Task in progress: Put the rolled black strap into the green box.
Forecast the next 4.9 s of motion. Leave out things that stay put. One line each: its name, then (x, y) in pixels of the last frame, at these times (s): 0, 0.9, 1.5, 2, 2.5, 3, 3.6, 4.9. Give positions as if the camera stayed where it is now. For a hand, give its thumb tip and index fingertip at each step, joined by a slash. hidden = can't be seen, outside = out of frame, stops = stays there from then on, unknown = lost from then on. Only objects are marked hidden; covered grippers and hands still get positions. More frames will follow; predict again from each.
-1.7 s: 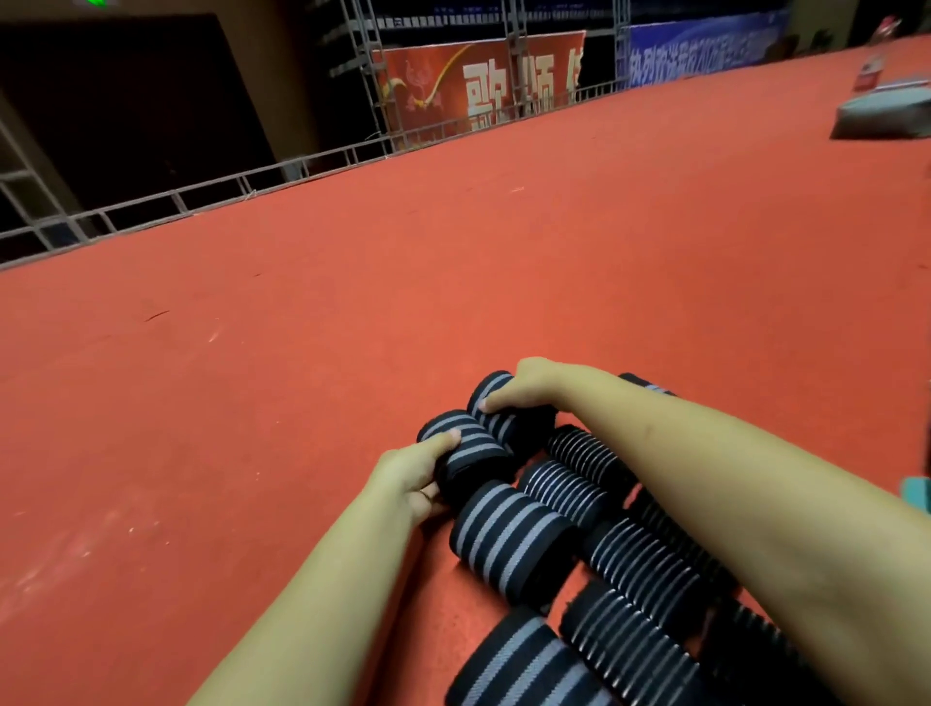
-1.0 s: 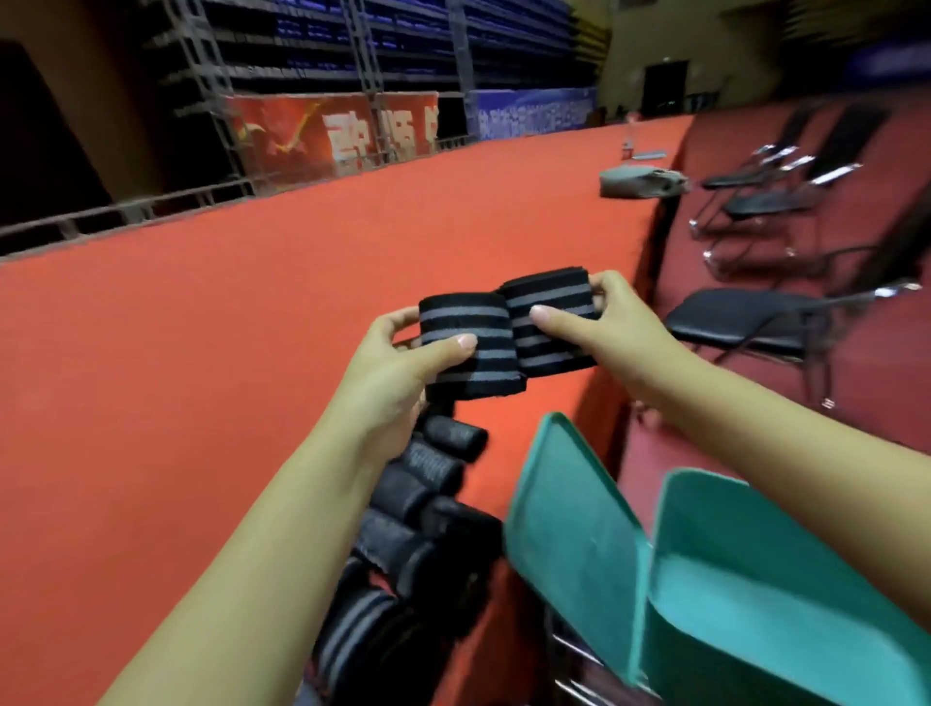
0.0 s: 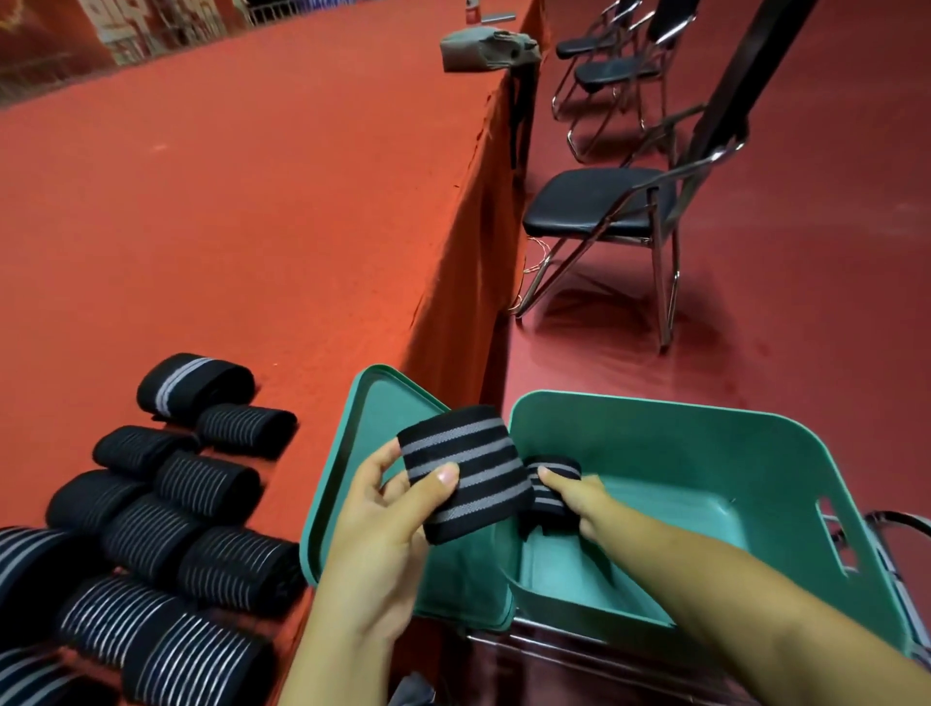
wide black roll with grey stripes: (550, 492) (564, 506) stops
wide black roll with grey stripes: (465, 472) (532, 461) (626, 466) (632, 506) (612, 497) (618, 504) stops
narrow black roll with thin stripes: (240, 571) (240, 571) (240, 571) (240, 571) (240, 571) (233, 571) (225, 572) (235, 637)
left hand: (451, 481)/(430, 432) (530, 469)/(497, 426) (588, 459)/(572, 431) (540, 462)/(554, 457) (520, 458)/(532, 454) (222, 493)/(240, 476) outside outside
right hand: (532, 474)/(561, 482) (592, 433)/(584, 419) (624, 483)/(625, 458) (622, 508)/(639, 505) (603, 489)/(633, 459) (393, 469)/(386, 424) (198, 590)/(222, 527) (179, 701)/(198, 642)

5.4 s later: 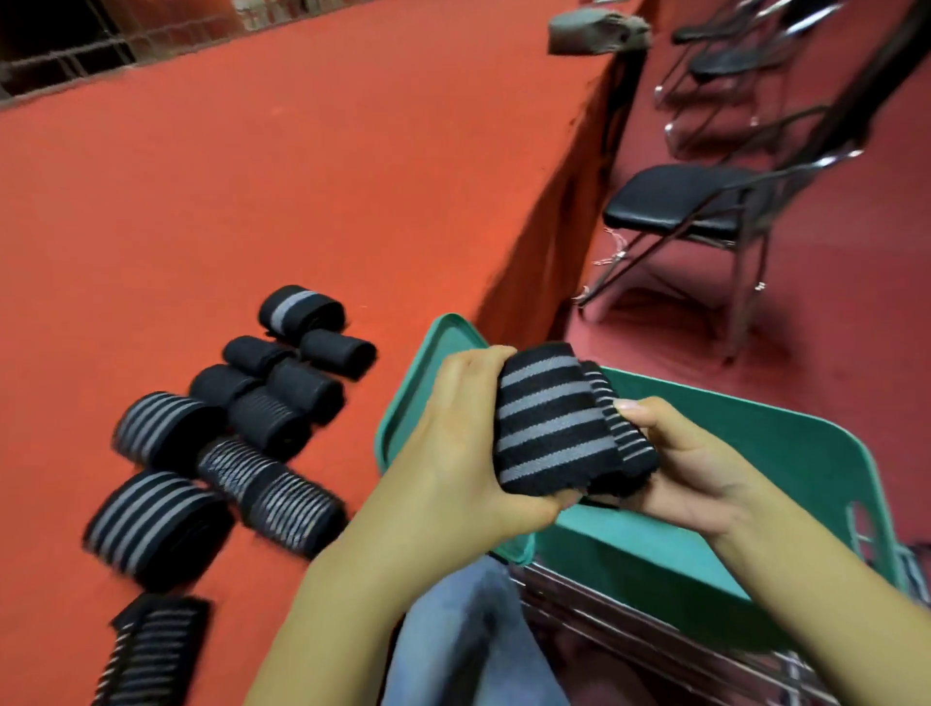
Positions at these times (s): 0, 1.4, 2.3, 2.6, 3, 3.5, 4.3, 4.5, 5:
wide black roll with grey stripes: (553, 422) (538, 444) (655, 453) (740, 469) (706, 494) (700, 498) stops
narrow black roll with thin stripes: (620, 429) (563, 520) hidden hidden (566, 508) stops
narrow black roll with thin stripes: (295, 512) (295, 512) (295, 512) (295, 512) (295, 512) (295, 512) (295, 512) (292, 510) (304, 535)
narrow black roll with thin stripes: (154, 652) hidden hidden hidden hidden hidden hidden (171, 659) (200, 651)
left hand: (576, 497)/(546, 364) (546, 499)/(519, 397) (677, 528)/(638, 365) (657, 504)/(626, 393) (645, 515)/(617, 407) (650, 519)/(622, 412) (174, 567)/(156, 532) (107, 660)/(59, 649) (209, 659)/(151, 658)
right hand: (621, 423)/(554, 412) (550, 508)/(564, 530) (644, 467)/(644, 452) (728, 477)/(742, 479) (702, 499)/(720, 499) (695, 492)/(730, 505) (316, 507)/(310, 473) (268, 512)/(281, 466) (289, 564)/(295, 516)

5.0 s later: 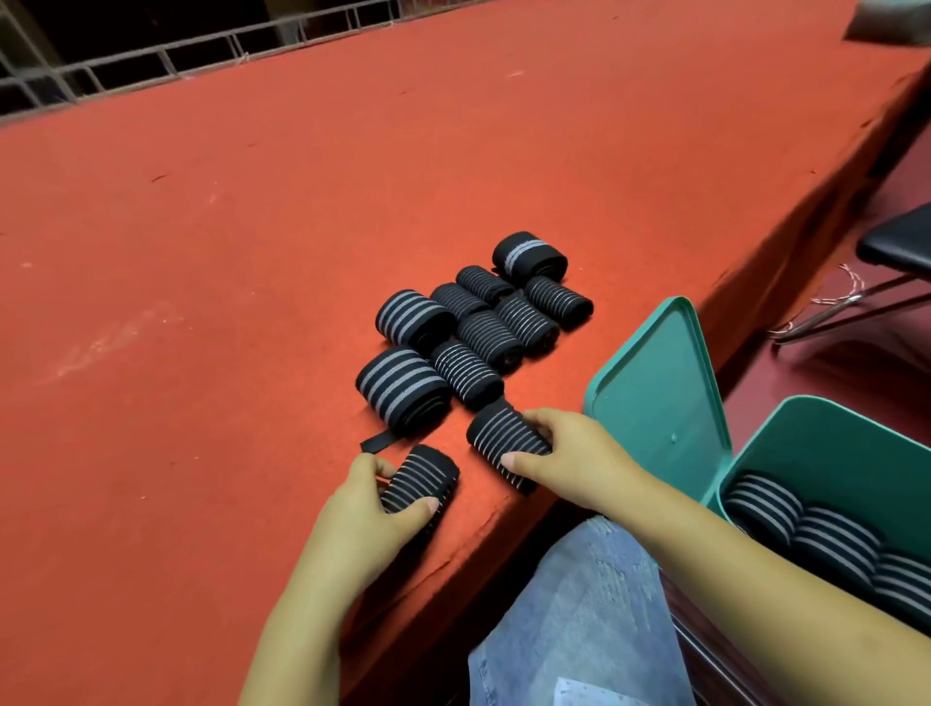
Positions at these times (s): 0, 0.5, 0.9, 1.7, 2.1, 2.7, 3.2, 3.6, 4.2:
narrow black roll with thin stripes: (508, 443) (666, 437) (877, 548) (766, 578) (770, 569) hidden hidden hidden (805, 551)
narrow black roll with thin stripes: (417, 492) (581, 449) (740, 454) (759, 470) (754, 457) (797, 465) (818, 479) (880, 489) (821, 606)
left hand: (434, 499)/(396, 478) (581, 468)/(575, 439) (734, 475)/(723, 452) (753, 492)/(744, 473) (753, 477)/(735, 457) (806, 502)/(774, 456) (812, 529)/(817, 475) (816, 534)/(799, 454) (779, 496)/(774, 455)
right hand: (503, 458)/(509, 423) (663, 464)/(662, 423) (868, 548)/(912, 555) (755, 579)/(778, 585) (781, 565)/(821, 576) (794, 493)/(813, 459) (776, 503)/(793, 467) (859, 486)/(873, 476) (797, 607)/(824, 620)

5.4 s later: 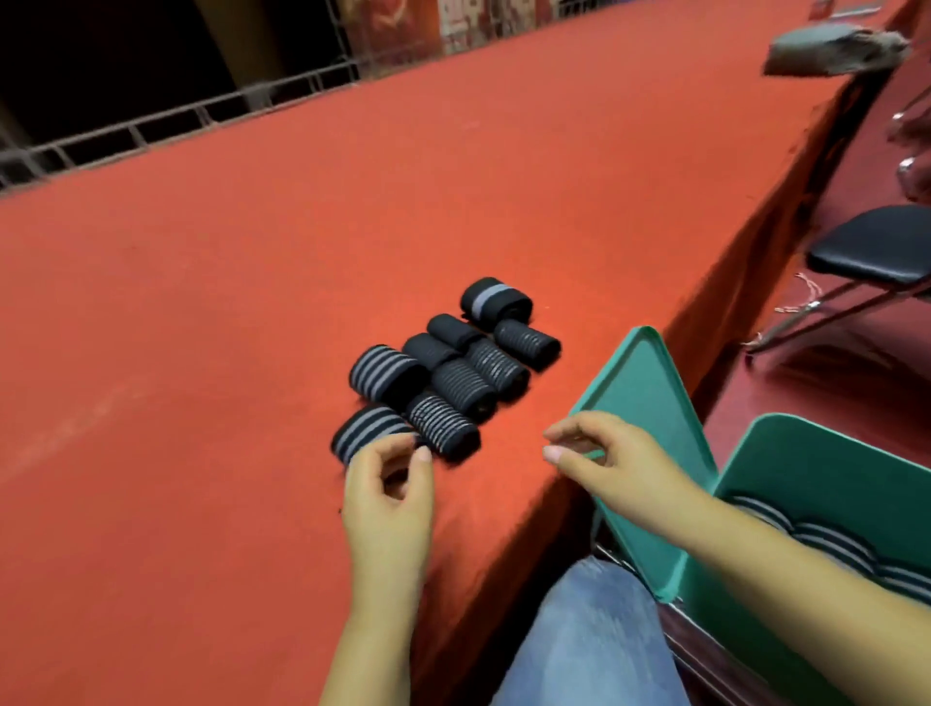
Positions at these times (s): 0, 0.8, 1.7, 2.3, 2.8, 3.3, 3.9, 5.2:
wide black roll with grey stripes: (371, 435) (384, 446) (784, 461) (769, 489) (767, 496) (796, 494) (812, 514) (780, 490)
narrow black roll with thin stripes: (442, 425) (450, 439) (912, 554) (862, 661) (870, 666) (875, 652) stops
left hand: (418, 454)/(413, 438) (423, 458)/(396, 440) (855, 503)/(768, 439) (829, 527)/(770, 475) (814, 535)/(770, 480) (838, 514)/(811, 473) (699, 436)/(717, 445) (496, 387)/(485, 371)
right hand: (542, 456)/(543, 445) (450, 460)/(461, 431) (902, 569)/(922, 568) (854, 685)/(884, 695) (862, 670)/(893, 691) (839, 511)/(808, 481) (809, 509)/(822, 516) (577, 384)/(579, 363)

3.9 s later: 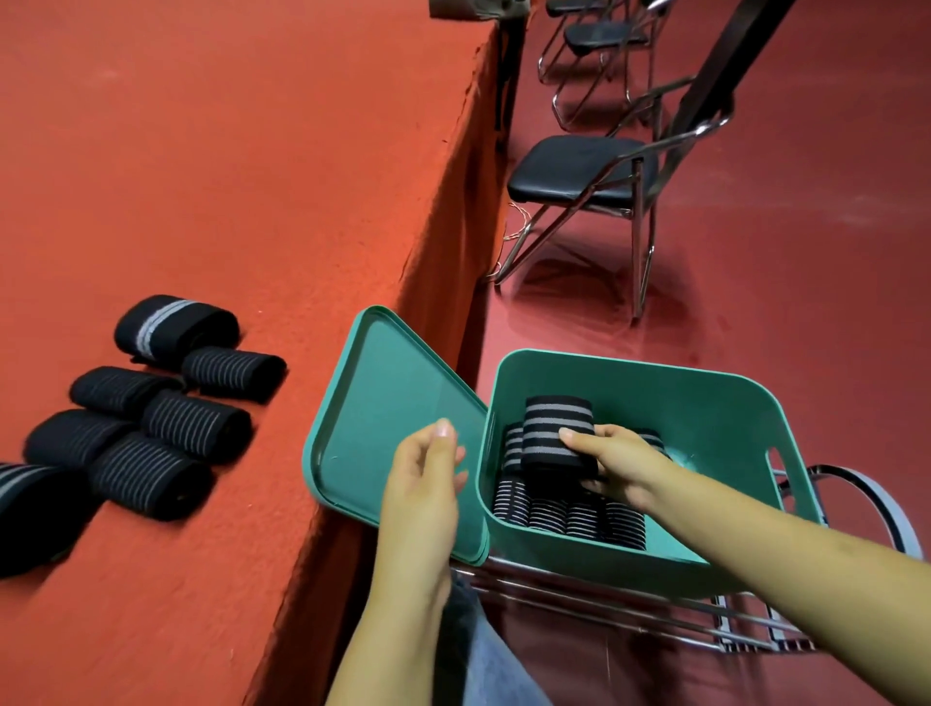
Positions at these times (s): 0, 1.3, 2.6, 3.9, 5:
wide black roll with grey stripes: (559, 435) (532, 426) stops
narrow black roll with thin stripes: (196, 425) (196, 425) (448, 389) (656, 541) (687, 544)
narrow black roll with thin stripes: (151, 476) (151, 476) (395, 427) (585, 449) (541, 458)
left hand: (442, 426)/(461, 428) (174, 472)/(148, 457) (403, 434)/(373, 409) (599, 450)/(577, 432) (540, 465)/(531, 440)
right hand: (556, 432)/(565, 434) (290, 423)/(284, 393) (440, 404)/(442, 373) (655, 547)/(672, 545) (552, 452)/(539, 440)

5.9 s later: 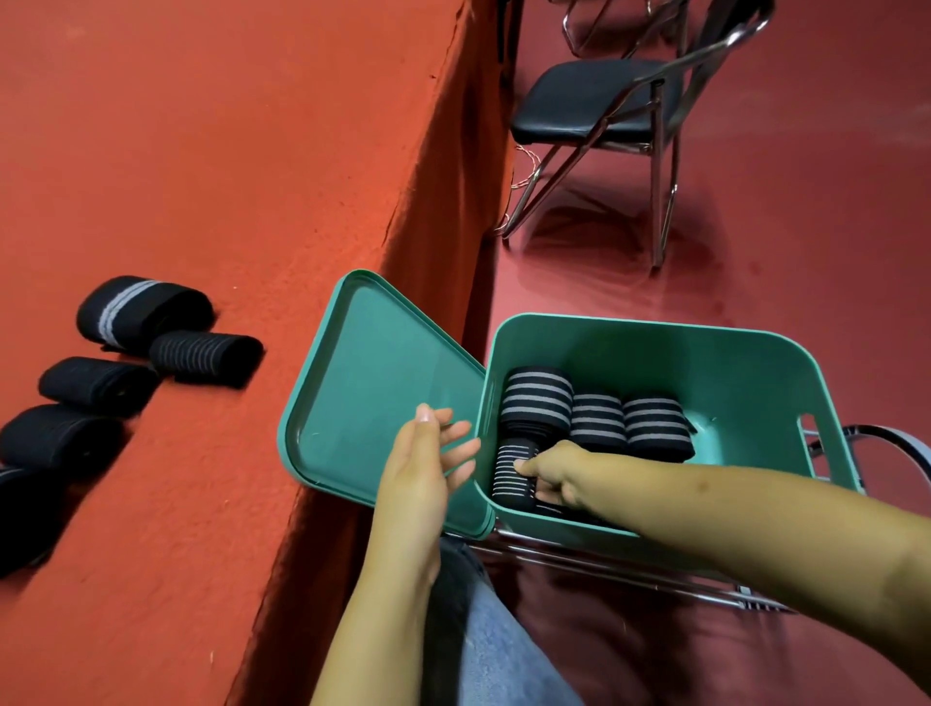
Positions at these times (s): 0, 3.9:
narrow black roll with thin stripes: (61, 440) (561, 482)
wide black roll with grey stripes: (26, 517) (463, 442)
left hand: (422, 406)/(459, 413) (469, 484)/(458, 426)
right hand: (511, 466)/(529, 463) (559, 511)/(561, 510)

